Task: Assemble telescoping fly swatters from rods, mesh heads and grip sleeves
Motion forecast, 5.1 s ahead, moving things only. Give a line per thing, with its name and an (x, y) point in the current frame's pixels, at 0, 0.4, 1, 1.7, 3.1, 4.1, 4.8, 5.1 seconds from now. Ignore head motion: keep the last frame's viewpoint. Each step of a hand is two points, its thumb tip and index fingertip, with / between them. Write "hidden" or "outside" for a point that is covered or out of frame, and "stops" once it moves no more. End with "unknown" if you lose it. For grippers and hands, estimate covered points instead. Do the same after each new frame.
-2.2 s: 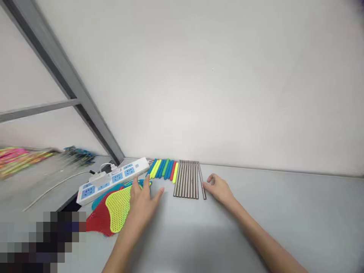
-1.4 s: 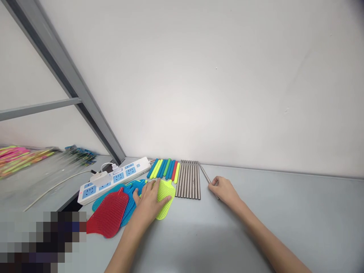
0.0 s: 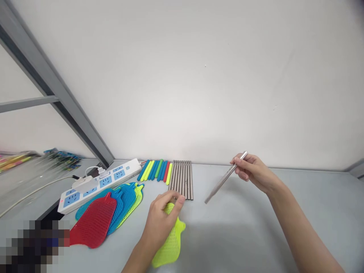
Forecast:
neon yellow mesh swatter head: (169, 240) (184, 262) (188, 244) (191, 240) (202, 241) (212, 261) (216, 268) (218, 267)
telescoping metal rod: (226, 177) (213, 178) (228, 171) (222, 176) (224, 181) (221, 191) (220, 196) (220, 198)
left hand: (183, 197)/(183, 202) (196, 209)/(198, 223) (183, 202)/(183, 216) (182, 201)/(182, 216) (197, 210)/(194, 219) (213, 230)/(205, 246) (215, 233)/(204, 251) (218, 235)/(204, 254)
right hand: (235, 159)/(232, 164) (224, 157)/(218, 165) (243, 149)/(235, 160) (234, 154)/(228, 164) (233, 156)/(225, 163) (223, 164)/(230, 176) (221, 165)/(228, 180) (221, 164)/(227, 180)

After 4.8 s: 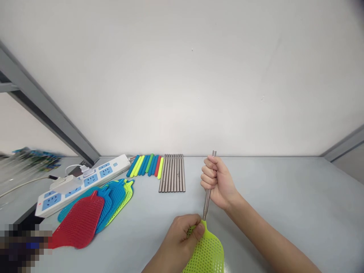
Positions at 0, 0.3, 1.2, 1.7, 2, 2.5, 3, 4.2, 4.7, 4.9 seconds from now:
neon yellow mesh swatter head: (205, 253) (207, 253) (188, 203) (183, 213) (184, 214) (185, 212) (189, 220) (186, 219) stops
telescoping metal rod: (209, 187) (209, 188) (238, 160) (230, 166) (229, 167) (229, 167) (227, 170) (229, 173) stops
left hand: (205, 221)/(195, 240) (207, 223)/(194, 242) (181, 197)/(190, 190) (182, 199)/(183, 190) (184, 198)/(185, 193) (185, 195)/(188, 192) (188, 207)/(197, 206) (187, 203)/(198, 199) stops
right hand: (210, 157)/(217, 171) (210, 156)/(217, 170) (256, 137)/(258, 159) (240, 144)/(246, 165) (238, 145)/(244, 164) (238, 144)/(245, 165) (228, 149)/(238, 169) (232, 152)/(242, 172) stops

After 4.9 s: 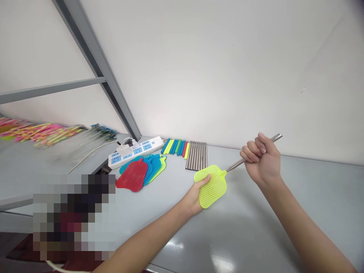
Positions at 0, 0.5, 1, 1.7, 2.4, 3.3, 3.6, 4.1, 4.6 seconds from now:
neon yellow mesh swatter head: (210, 185) (211, 184) (212, 184) (212, 184) (211, 185) (211, 184) (209, 183) (206, 178) (222, 185)
left hand: (210, 176)/(219, 174) (211, 175)/(216, 173) (211, 176)/(216, 175) (212, 177)/(217, 175) (212, 178)/(216, 176) (211, 176)/(216, 175) (211, 176)/(214, 172) (210, 174)/(209, 168) (230, 230)/(228, 175)
right hand: (262, 134)/(267, 153) (263, 132)/(267, 152) (261, 131)/(264, 148) (253, 136)/(258, 152) (252, 136)/(257, 154) (253, 135)/(257, 151) (254, 135)/(257, 150) (255, 136)/(259, 150) (244, 141)/(247, 147)

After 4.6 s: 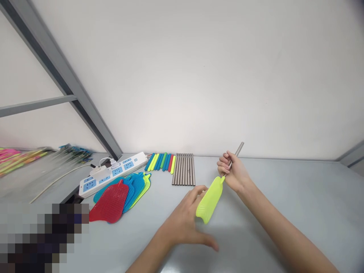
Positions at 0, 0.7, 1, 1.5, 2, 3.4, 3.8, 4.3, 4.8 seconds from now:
neon yellow mesh swatter head: (210, 200) (229, 218) (232, 225) (237, 230) (226, 224) (194, 190) (196, 202) (196, 203) (222, 218)
telescoping metal rod: (233, 159) (224, 159) (215, 164) (210, 168) (218, 163) (247, 158) (241, 165) (238, 167) (240, 156)
neon yellow grip sleeve: (173, 165) (173, 165) (172, 170) (171, 172) (169, 173) (216, 203) hidden hidden hidden
left hand: (220, 253)/(214, 189) (174, 178)/(173, 175) (172, 178)/(168, 181) (170, 180)/(169, 182) (167, 178)/(166, 182) (191, 187)/(196, 182) (198, 189)/(194, 181) (197, 191)/(197, 184) (183, 189)/(206, 191)
right hand: (226, 152)/(229, 157) (223, 149)/(219, 157) (213, 158)/(209, 165) (208, 166)/(204, 172) (216, 156)/(213, 163) (246, 144)/(249, 164) (238, 152)/(244, 171) (236, 155)/(240, 173) (237, 142)/(240, 156)

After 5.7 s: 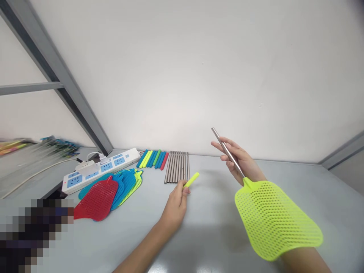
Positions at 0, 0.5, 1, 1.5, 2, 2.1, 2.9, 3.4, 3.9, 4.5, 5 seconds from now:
neon yellow mesh swatter head: (274, 220) (299, 159) (291, 165) (297, 192) (273, 179) (275, 184) (272, 188) (267, 178) (263, 177) (254, 180) (249, 184)
telescoping metal rod: (227, 152) (240, 141) (233, 152) (239, 177) (228, 179) (228, 179) (229, 186) (227, 189) (226, 194) (230, 200) (226, 206)
neon yellow grip sleeve: (191, 180) (190, 181) (185, 174) (198, 185) (198, 186) (198, 185) (198, 188) (204, 195) (208, 201) (213, 213) (212, 217)
left hand: (187, 188)/(191, 187) (188, 188)/(191, 186) (186, 181)/(186, 178) (196, 188)/(200, 182) (196, 189)/(201, 185) (195, 189)/(200, 184) (196, 191)/(201, 186) (201, 197)/(207, 194) (206, 201)/(208, 210) (213, 216)/(210, 228) (213, 218)/(210, 232)
right hand: (227, 145)/(223, 139) (242, 145)/(236, 135) (234, 150)/(226, 149) (239, 174)/(232, 175) (227, 177)/(219, 178) (229, 177)/(222, 177) (230, 176)/(224, 187) (225, 177)/(217, 187) (223, 180)/(213, 186) (235, 179)/(238, 193) (231, 184)/(232, 200)

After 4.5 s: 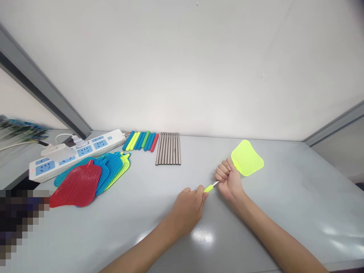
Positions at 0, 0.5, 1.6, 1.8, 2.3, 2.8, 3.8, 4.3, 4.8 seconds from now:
neon yellow mesh swatter head: (247, 159) (241, 162) (248, 150) (243, 151) (243, 154) (246, 154) (250, 153) (248, 154) (244, 153)
telescoping metal rod: (222, 178) (218, 183) (225, 179) (222, 180) (223, 181) (224, 182) (223, 183) (222, 186) (221, 186)
neon yellow grip sleeve: (205, 191) (205, 194) (210, 194) (210, 195) (211, 196) (209, 196) (210, 202) stops
left hand: (205, 194)/(203, 204) (205, 195)/(202, 208) (212, 198)/(208, 208) (211, 198)/(207, 209) (212, 196)/(206, 209) (213, 196)/(212, 207) (214, 196)/(216, 207) (209, 193)/(211, 212) (213, 199)/(214, 211)
right hand: (228, 158)/(230, 171) (224, 163)/(225, 177) (232, 154)/(230, 167) (229, 155)/(226, 167) (226, 158)/(227, 169) (228, 158)/(229, 168) (227, 159)/(231, 176) (226, 160)/(231, 178) (225, 160)/(229, 178)

